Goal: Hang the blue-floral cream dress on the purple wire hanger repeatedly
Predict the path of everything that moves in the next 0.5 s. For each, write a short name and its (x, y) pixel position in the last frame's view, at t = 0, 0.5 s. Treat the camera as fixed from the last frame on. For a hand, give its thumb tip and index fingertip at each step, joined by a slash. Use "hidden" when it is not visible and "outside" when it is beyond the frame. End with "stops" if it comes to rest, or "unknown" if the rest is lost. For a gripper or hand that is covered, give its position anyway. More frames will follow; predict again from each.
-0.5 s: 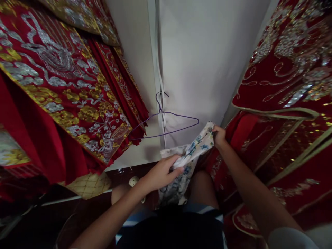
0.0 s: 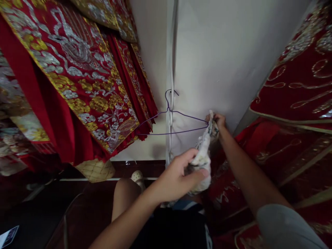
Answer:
blue-floral cream dress: (201, 160) (192, 161)
left hand: (208, 171)/(204, 165) (194, 152)/(193, 142)

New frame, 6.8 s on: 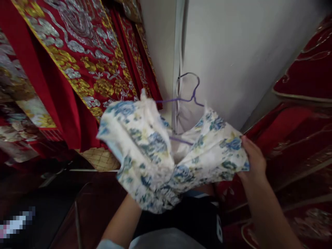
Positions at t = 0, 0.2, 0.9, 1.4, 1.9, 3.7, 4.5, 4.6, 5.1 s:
blue-floral cream dress: (169, 163) (176, 145) (177, 148) (172, 149) (175, 144) (185, 142) (185, 172) (185, 173) (183, 182)
purple wire hanger: (188, 114) (183, 97) (182, 113) stops
right hand: (238, 136)/(235, 138) (233, 115)/(230, 118) (190, 163)/(191, 161) (188, 158)/(188, 166) (182, 167)/(179, 171) (183, 155)/(181, 162) (185, 164)/(184, 161) (186, 164)/(185, 162) (185, 160)/(183, 164)

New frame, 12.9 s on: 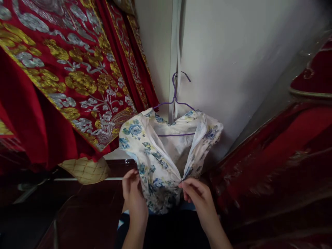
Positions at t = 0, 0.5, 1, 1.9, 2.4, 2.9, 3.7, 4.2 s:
blue-floral cream dress: (167, 163) (172, 156) (171, 150) (178, 156) (165, 144) (184, 152) (196, 221) (208, 192)
left hand: (138, 176)/(135, 172) (179, 187)/(181, 185) (180, 189)/(179, 195) (181, 124)/(182, 124) (111, 112)/(114, 116) unknown
right hand: (182, 182)/(179, 191) (179, 185)/(179, 197) (182, 143)/(180, 147) (185, 127)/(182, 131) (178, 148)/(177, 155) (189, 171)/(191, 179) (216, 181)/(184, 187) (230, 177)/(216, 164)

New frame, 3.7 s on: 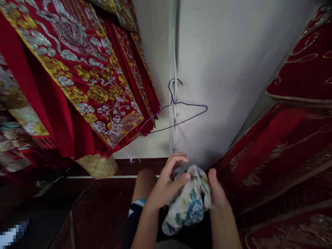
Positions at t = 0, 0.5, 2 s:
blue-floral cream dress: (189, 199) (199, 178) (169, 158)
purple wire hanger: (172, 113) (172, 113) (182, 116)
right hand: (206, 169)/(181, 176) (215, 165)/(207, 156) (196, 133)/(197, 131)

